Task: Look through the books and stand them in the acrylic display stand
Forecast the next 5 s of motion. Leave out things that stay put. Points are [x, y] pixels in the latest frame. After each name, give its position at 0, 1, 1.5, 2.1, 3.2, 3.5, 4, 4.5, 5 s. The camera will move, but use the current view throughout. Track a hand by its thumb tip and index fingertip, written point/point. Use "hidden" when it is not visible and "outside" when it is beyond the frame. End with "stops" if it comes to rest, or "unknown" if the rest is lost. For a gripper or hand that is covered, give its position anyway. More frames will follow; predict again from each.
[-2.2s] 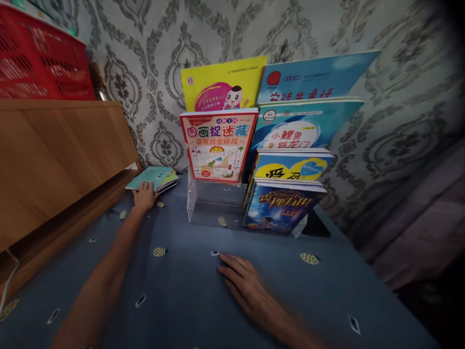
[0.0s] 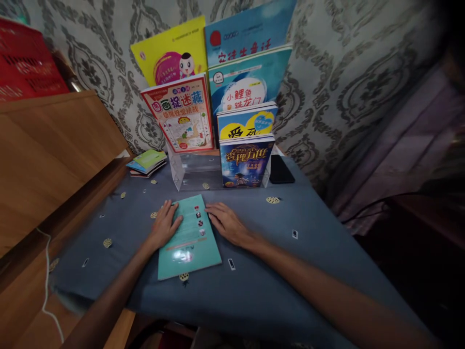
teal Journey to the West paperback book: [187, 234] [218, 236] [218, 236] [219, 237] [219, 234] [219, 234] [221, 218] stops
left hand: [179, 216]/[177, 205] [201, 208]/[205, 200] [211, 211]/[214, 200] [227, 212]/[236, 201] [242, 267]/[255, 245] [240, 288]/[258, 263] [241, 258]/[256, 241] [239, 255]/[258, 250] [211, 207]/[217, 200]
right hand: [210, 215]/[201, 212] [219, 221]/[220, 200] [228, 218]/[229, 199] [228, 218]/[229, 195] [239, 209]/[232, 195] [238, 209]/[230, 197] stops

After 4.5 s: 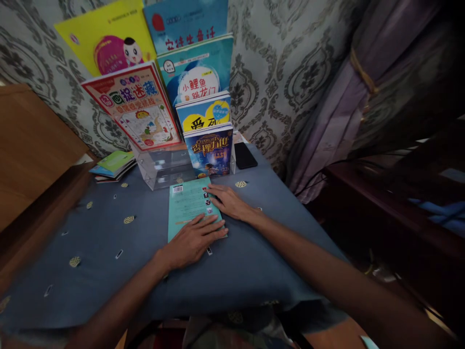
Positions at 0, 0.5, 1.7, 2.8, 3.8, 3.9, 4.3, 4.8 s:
teal Journey to the West paperback book: [195, 209] [195, 211] [193, 212] [193, 211] [193, 211] [193, 211] [193, 213] [196, 238]
left hand: [213, 240]/[230, 232] [184, 201]/[191, 193] [172, 192]/[181, 187] [179, 197]/[183, 189] [204, 192]/[207, 183] [204, 192]/[207, 183] [204, 194]/[208, 185] [210, 215]/[216, 203]
right hand: [210, 198]/[203, 191] [210, 198]/[203, 190] [162, 265]/[154, 245] [201, 239]/[195, 217] [200, 239]/[196, 217] [199, 235]/[196, 216] [199, 241]/[195, 217] [217, 305]/[200, 251]

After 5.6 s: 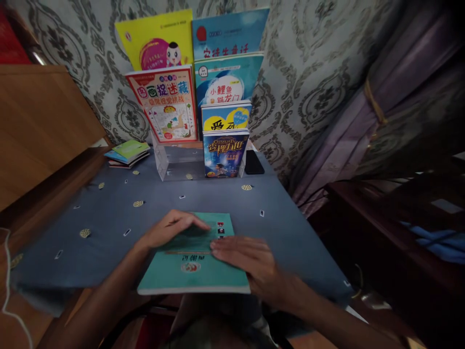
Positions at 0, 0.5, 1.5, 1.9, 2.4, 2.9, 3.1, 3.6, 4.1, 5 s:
teal Journey to the West paperback book: [197, 251] [198, 215] [197, 202] [198, 207] stops
left hand: [193, 217]/[207, 229] [140, 200]/[179, 214] [181, 183]/[180, 182] [182, 193]/[183, 186] [185, 194]/[186, 185] [196, 189]/[202, 183] [205, 188]/[212, 182] [209, 187]/[217, 180] stops
right hand: [225, 270]/[210, 255] [223, 213]/[215, 204] [210, 179]/[208, 177] [216, 195]/[211, 185] [214, 197]/[209, 188] [217, 195]/[209, 187] [218, 194]/[210, 186] [218, 194]/[209, 187] [221, 192]/[211, 188] [221, 192]/[212, 192]

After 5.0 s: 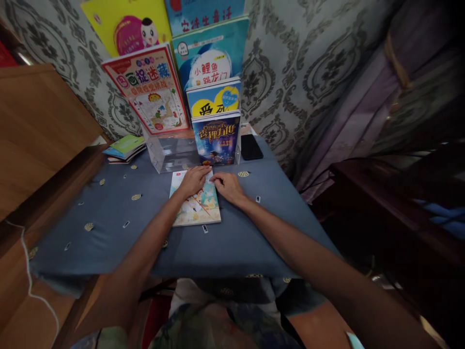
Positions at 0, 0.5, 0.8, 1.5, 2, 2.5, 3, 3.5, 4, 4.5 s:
left hand: [204, 176]/[212, 170] [206, 180]/[212, 172] [206, 193]/[212, 182] [208, 226]/[221, 213] [183, 185]/[187, 176] [183, 185]/[187, 176] [185, 176]/[188, 173] [186, 177]/[189, 177] [201, 175]/[203, 174] [201, 176]/[209, 170]
right hand: [216, 181]/[207, 181] [217, 180]/[208, 180] [217, 179]/[208, 179] [217, 181]/[209, 182] [209, 186]/[204, 183] [191, 211]/[184, 200] [205, 186]/[203, 178] [209, 185]/[204, 178] [210, 182]/[205, 174] [214, 182]/[206, 175]

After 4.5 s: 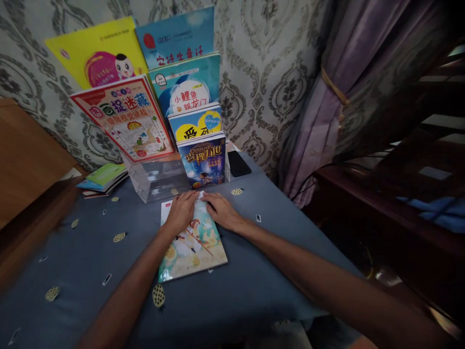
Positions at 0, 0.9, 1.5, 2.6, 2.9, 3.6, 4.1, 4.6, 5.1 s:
left hand: [192, 202]/[200, 194] [195, 202]/[205, 194] [196, 204]/[205, 197] [194, 205]/[203, 198] [183, 208]/[191, 203] [184, 209]/[192, 204] [193, 216]/[204, 207] [203, 208]/[208, 198] [189, 207]/[195, 199]
right hand: [207, 206]/[198, 200] [207, 206]/[199, 198] [210, 204]/[201, 202] [210, 209]/[202, 206] [213, 217]/[204, 212] [210, 216]/[202, 212] [210, 218]/[202, 212] [210, 217]/[201, 212] [206, 215]/[199, 207]

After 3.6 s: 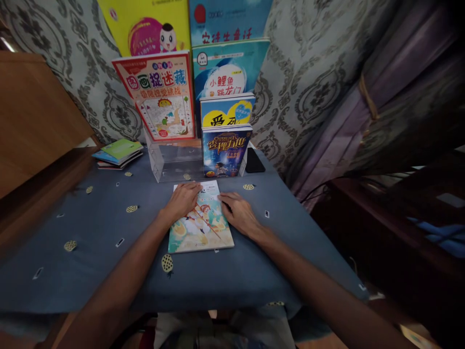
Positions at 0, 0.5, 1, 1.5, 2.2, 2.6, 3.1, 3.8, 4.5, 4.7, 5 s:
teal Journey to the West paperback book: [199, 215] [199, 216] [199, 216] [199, 216] [198, 215] [197, 214] [196, 220] stops
left hand: [197, 193]/[204, 190] [205, 200]/[216, 194] [215, 195]/[221, 187] [202, 192]/[208, 186] [200, 191]/[205, 185] [199, 192]/[203, 188] [221, 253]/[222, 227] [215, 247]/[217, 231] stops
right hand: [222, 204]/[214, 198] [221, 205]/[213, 198] [221, 204]/[213, 198] [217, 202]/[211, 194] [213, 193]/[209, 184] [222, 230]/[214, 215] [232, 242]/[219, 229] [228, 243]/[218, 232] [230, 245]/[221, 241] stops

